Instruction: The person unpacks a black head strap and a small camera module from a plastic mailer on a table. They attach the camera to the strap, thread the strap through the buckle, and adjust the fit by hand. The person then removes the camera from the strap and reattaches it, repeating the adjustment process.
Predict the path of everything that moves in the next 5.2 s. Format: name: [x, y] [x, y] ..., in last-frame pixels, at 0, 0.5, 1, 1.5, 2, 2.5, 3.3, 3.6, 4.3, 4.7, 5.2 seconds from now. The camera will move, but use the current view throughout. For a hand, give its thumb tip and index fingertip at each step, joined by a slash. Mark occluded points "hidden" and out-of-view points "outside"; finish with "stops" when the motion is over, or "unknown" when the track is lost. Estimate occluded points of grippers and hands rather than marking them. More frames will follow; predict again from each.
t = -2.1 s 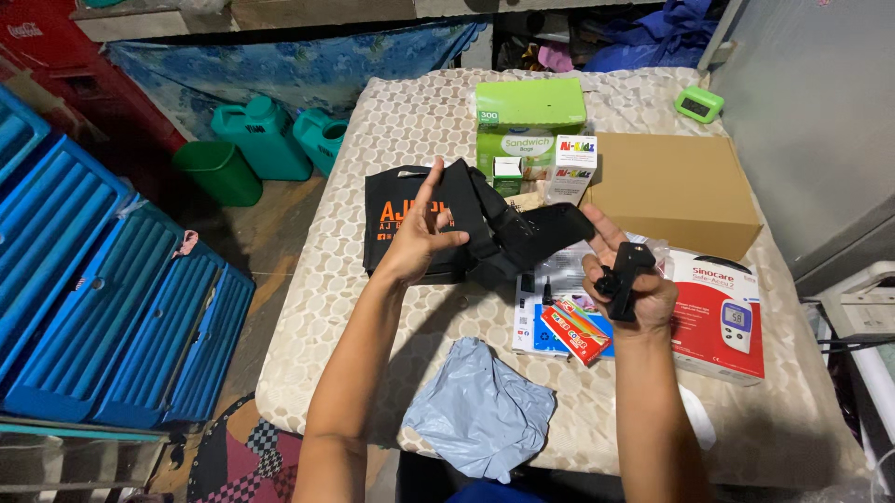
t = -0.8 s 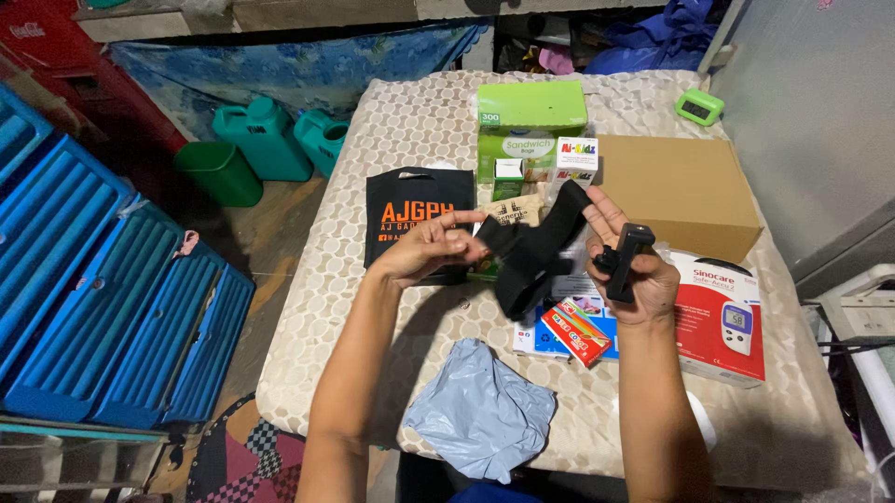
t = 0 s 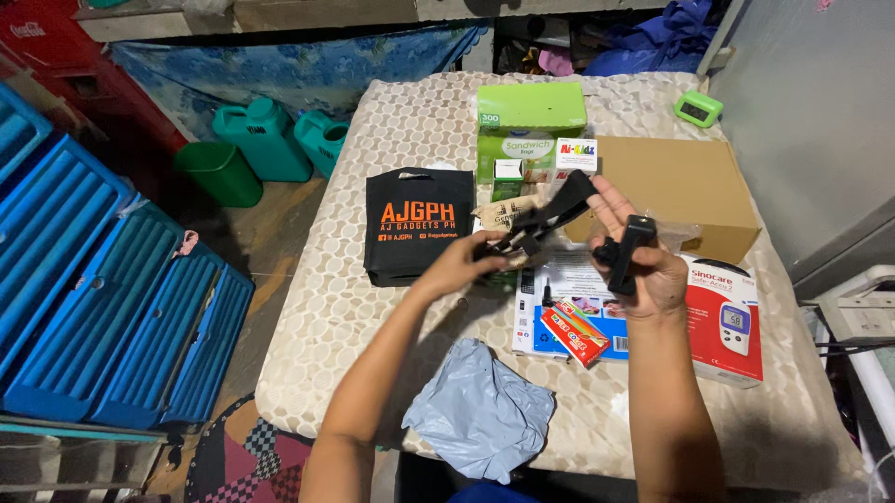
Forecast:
black head strap: [531, 228] [515, 217] [488, 220] [500, 237] [502, 255] [489, 271] [466, 280] [468, 273] [474, 293] stops
small black camera module clamp: [626, 254] [616, 231] [597, 240] [576, 229] [576, 237] [544, 262] [550, 300] [564, 332] [575, 288] [541, 267] [538, 260]
left hand: [504, 262]/[504, 236] [470, 243]/[469, 229] [455, 252]/[452, 224] [467, 267]/[458, 255] [473, 284]/[465, 275] [457, 254]/[474, 286] [464, 250]/[501, 269] [443, 243]/[478, 243] [479, 281]/[495, 279] [494, 285]/[505, 284] [496, 283]/[506, 272]
right hand: [639, 255]/[599, 184] [628, 230]/[598, 180] [607, 235]/[583, 192] [584, 227]/[570, 191] [584, 236]/[567, 201] [552, 256]/[515, 208] [561, 301]/[504, 250] [570, 334]/[521, 286] [583, 287]/[576, 255] [548, 265]/[543, 237] [540, 261]/[541, 231]

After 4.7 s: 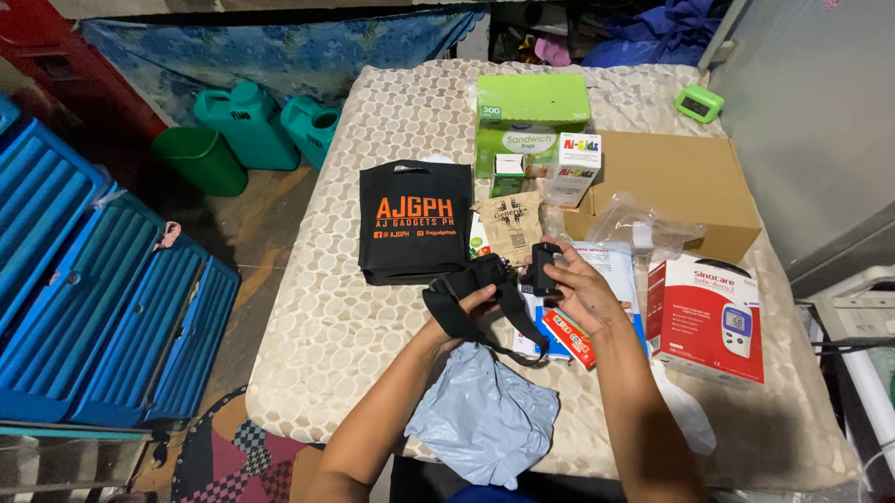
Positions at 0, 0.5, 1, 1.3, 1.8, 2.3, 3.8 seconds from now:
black head strap: [475, 296] [475, 299] [475, 301] [480, 301] [474, 303] [476, 304] [483, 315]
small black camera module clamp: [541, 270] [537, 262] [530, 263] [525, 264] [517, 261] [512, 267] [536, 240]
left hand: [492, 287]/[503, 285] [494, 285]/[504, 273] [496, 288]/[497, 262] [503, 301]/[498, 264] [480, 267]/[494, 260] [488, 271]/[493, 260] [496, 279]/[501, 255]
right hand: [548, 268]/[543, 239] [540, 264]/[541, 232] [532, 262]/[534, 234] [522, 264]/[525, 234] [517, 263]/[517, 231] [517, 268]/[515, 242] [552, 236]/[539, 231]

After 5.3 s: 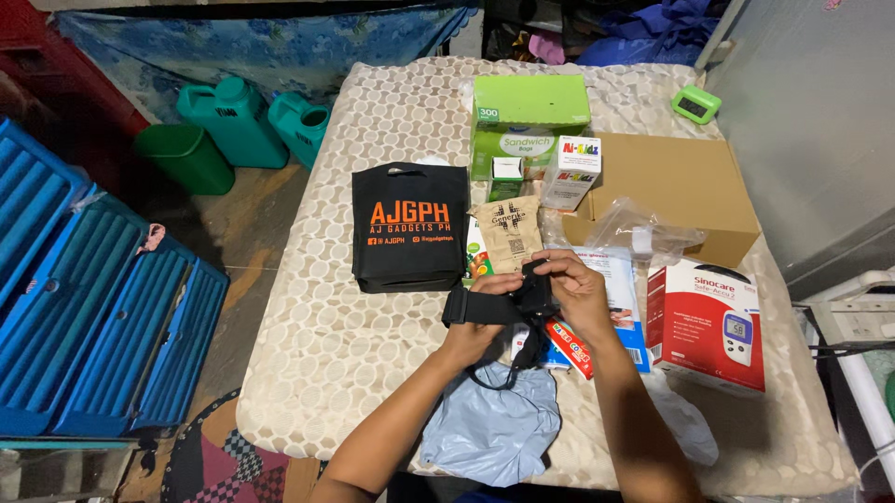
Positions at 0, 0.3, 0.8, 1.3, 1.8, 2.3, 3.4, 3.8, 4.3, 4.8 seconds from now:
right hand: [546, 279]/[538, 272] [544, 284]/[537, 267] [533, 302]/[530, 262] [537, 296]/[552, 267] [547, 270]/[545, 277] [546, 279]/[547, 272] [536, 297]/[543, 275] [546, 290]/[555, 270] [555, 283]/[549, 285] [539, 303]/[544, 277]

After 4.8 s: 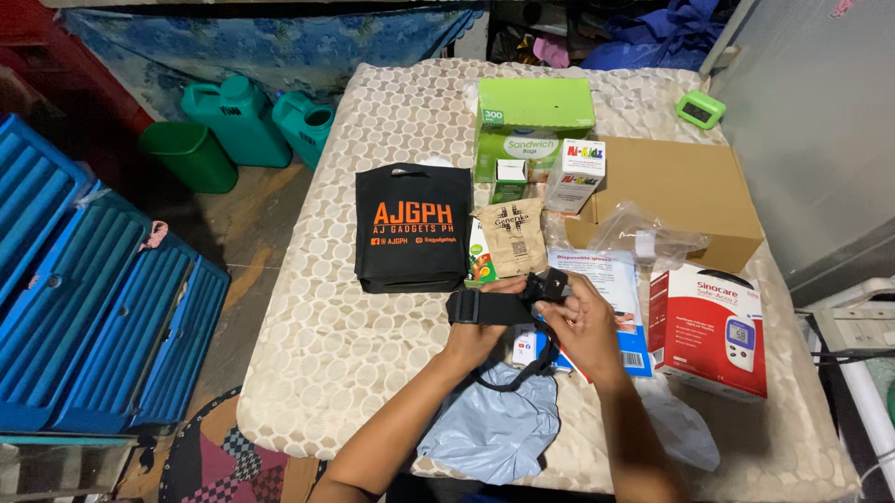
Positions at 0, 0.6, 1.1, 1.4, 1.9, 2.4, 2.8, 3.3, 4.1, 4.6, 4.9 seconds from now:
small black camera module clamp: [547, 286] [548, 296] [548, 292] [547, 291] [538, 295] [549, 282] [543, 293] [533, 292] [545, 279] [542, 275] [562, 274]
left hand: [517, 315]/[521, 286] [516, 318]/[527, 292] [517, 320]/[523, 290] [517, 321]/[525, 292] [517, 315]/[520, 284] [516, 317]/[522, 292] [517, 320]/[522, 297] [509, 312]/[511, 283] [513, 315]/[518, 304] [516, 329]/[529, 316] [499, 302]/[509, 298]
right hand: [543, 306]/[549, 280] [555, 292]/[549, 269] [549, 303]/[551, 262] [555, 279]/[559, 258] [553, 316]/[543, 266] [547, 295]/[568, 252] [559, 279]/[545, 266] [543, 306]/[545, 266] [546, 293]/[534, 287] [540, 293]/[533, 294] [542, 302]/[550, 262]

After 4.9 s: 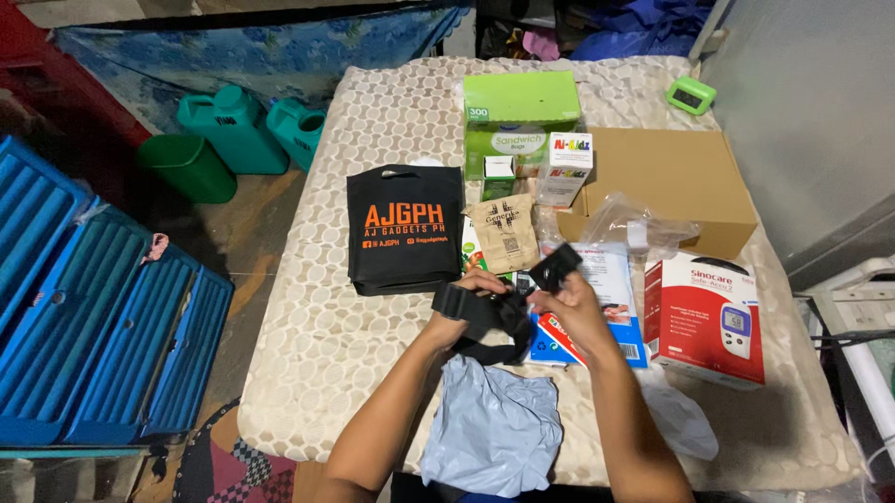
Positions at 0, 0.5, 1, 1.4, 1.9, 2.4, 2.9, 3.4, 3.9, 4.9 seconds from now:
black head strap: [484, 316] [467, 301] [454, 302] [460, 303] [464, 301] [468, 301] [472, 301] [473, 303] stops
small black camera module clamp: [554, 268] [554, 271] [559, 273] [554, 275] [528, 285] [531, 272] [530, 271] [528, 270] [523, 279] [540, 299]
left hand: [491, 300]/[501, 295] [466, 279]/[463, 268] [445, 275]/[464, 266] [455, 278]/[476, 281] [463, 276]/[491, 270] [463, 299]/[495, 279] [473, 298]/[498, 293] [472, 296]/[498, 297] [476, 297]/[497, 305] [494, 325]/[504, 281]
right hand: [535, 297]/[542, 256] [543, 287]/[543, 274] [557, 289]/[555, 265] [553, 292]/[551, 265] [541, 307]/[525, 285] [527, 299]/[530, 263] [529, 296]/[534, 260] [526, 294]/[534, 261] [513, 297]/[531, 273] [514, 309]/[538, 286]

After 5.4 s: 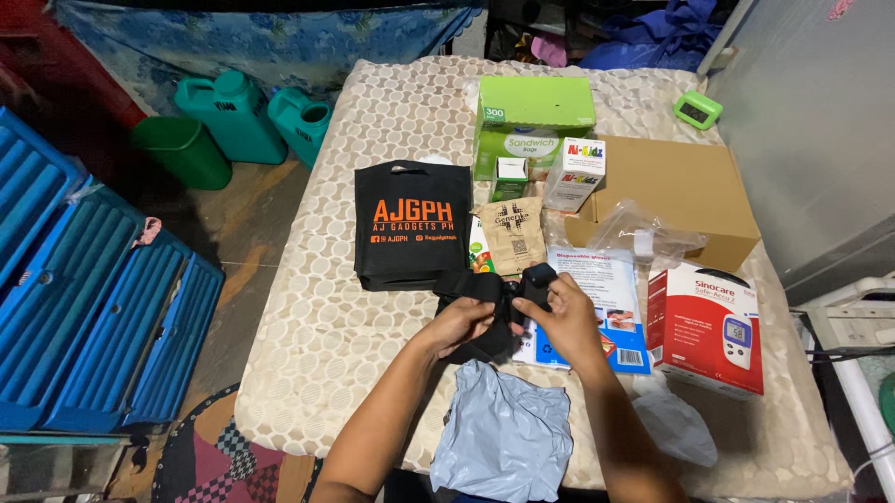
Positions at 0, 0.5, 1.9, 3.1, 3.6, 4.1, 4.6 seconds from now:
small black camera module clamp: [536, 286] [528, 280] [533, 281] [524, 306] [522, 309] [527, 302] [517, 281]
left hand: [492, 302]/[514, 309] [498, 302]/[502, 282] [504, 306]/[504, 284] [494, 305]/[504, 293] [496, 303]/[508, 290] [491, 301]/[503, 286] [487, 298]/[493, 276]
right hand: [516, 303]/[524, 277] [514, 300]/[536, 279] [523, 292]/[544, 261] [531, 330]/[507, 290] [528, 328]/[522, 298] [522, 319]/[523, 283] [508, 294]/[524, 274]

